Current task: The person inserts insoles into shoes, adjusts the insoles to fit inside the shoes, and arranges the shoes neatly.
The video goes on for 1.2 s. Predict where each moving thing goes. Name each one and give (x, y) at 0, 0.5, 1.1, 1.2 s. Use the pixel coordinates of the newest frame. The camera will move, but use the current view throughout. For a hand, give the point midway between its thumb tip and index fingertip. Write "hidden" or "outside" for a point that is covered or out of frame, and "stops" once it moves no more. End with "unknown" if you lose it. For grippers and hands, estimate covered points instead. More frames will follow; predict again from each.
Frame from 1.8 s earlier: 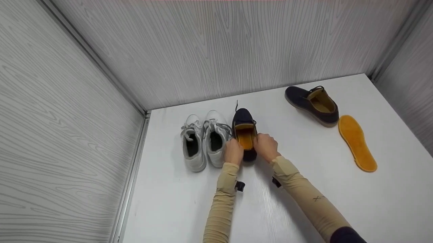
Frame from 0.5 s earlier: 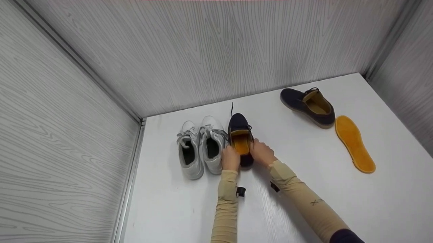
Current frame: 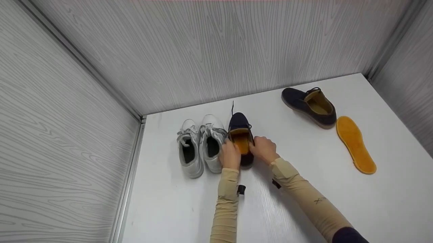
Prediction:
left hand: (229, 140) (247, 128) (282, 123) (286, 123)
right hand: (250, 142) (260, 133) (305, 121) (312, 119)

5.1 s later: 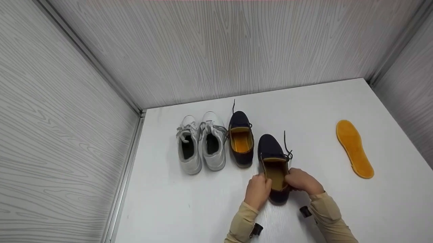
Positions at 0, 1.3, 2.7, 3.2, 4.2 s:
left hand: (264, 179) (261, 155) (258, 150) stops
right hand: (285, 178) (273, 153) (277, 150) (281, 149) (350, 147)

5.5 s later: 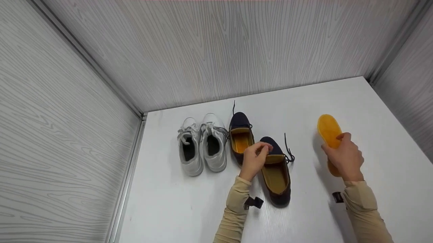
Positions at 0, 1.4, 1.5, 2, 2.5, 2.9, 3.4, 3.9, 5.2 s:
orange insole: (332, 140) (283, 158) (283, 158) (281, 161) (284, 164) (287, 172) (286, 191) (279, 187) (277, 179)
right hand: (328, 138) (276, 156) (276, 156) (274, 154) (276, 154) (277, 164) (277, 187) (273, 181) (275, 188)

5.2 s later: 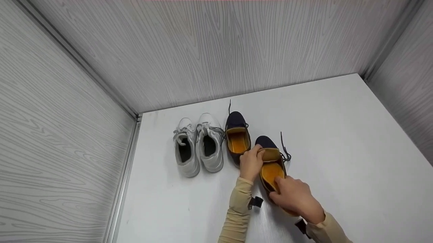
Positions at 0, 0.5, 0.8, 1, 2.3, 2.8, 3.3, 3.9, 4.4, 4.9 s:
orange insole: (274, 179) (269, 170) (270, 172) (270, 172) (266, 171) (267, 171) (267, 174) stops
left hand: (261, 147) (260, 147) (260, 148) (259, 148) (259, 148) (259, 149) (257, 149) (277, 182) (280, 188) (278, 188)
right hand: (273, 188) (266, 174) (267, 182) (266, 180) (262, 166) (265, 174) (270, 171) (281, 174) stops

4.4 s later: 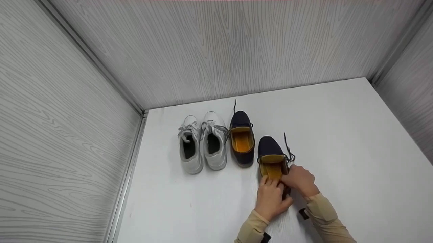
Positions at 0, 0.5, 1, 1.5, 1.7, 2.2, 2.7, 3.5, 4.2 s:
navy loafer: (273, 167) (273, 168) (273, 168) (274, 170) (274, 170) (274, 165) (272, 142) (270, 131) (270, 132)
orange insole: (273, 172) (273, 173) (273, 174) (274, 177) (274, 177) (275, 173) (273, 148) (273, 136) (268, 137)
left hand: (282, 189) (281, 189) (283, 188) (259, 169) (259, 173) (261, 167) (261, 144) (263, 132) (249, 133)
right hand: (285, 176) (284, 175) (285, 175) (285, 169) (285, 170) (286, 166) (283, 141) (278, 129) (275, 123)

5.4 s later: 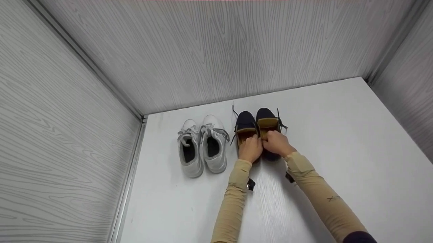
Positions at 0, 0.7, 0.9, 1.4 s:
left hand: (256, 136) (255, 137) (241, 133) (198, 142)

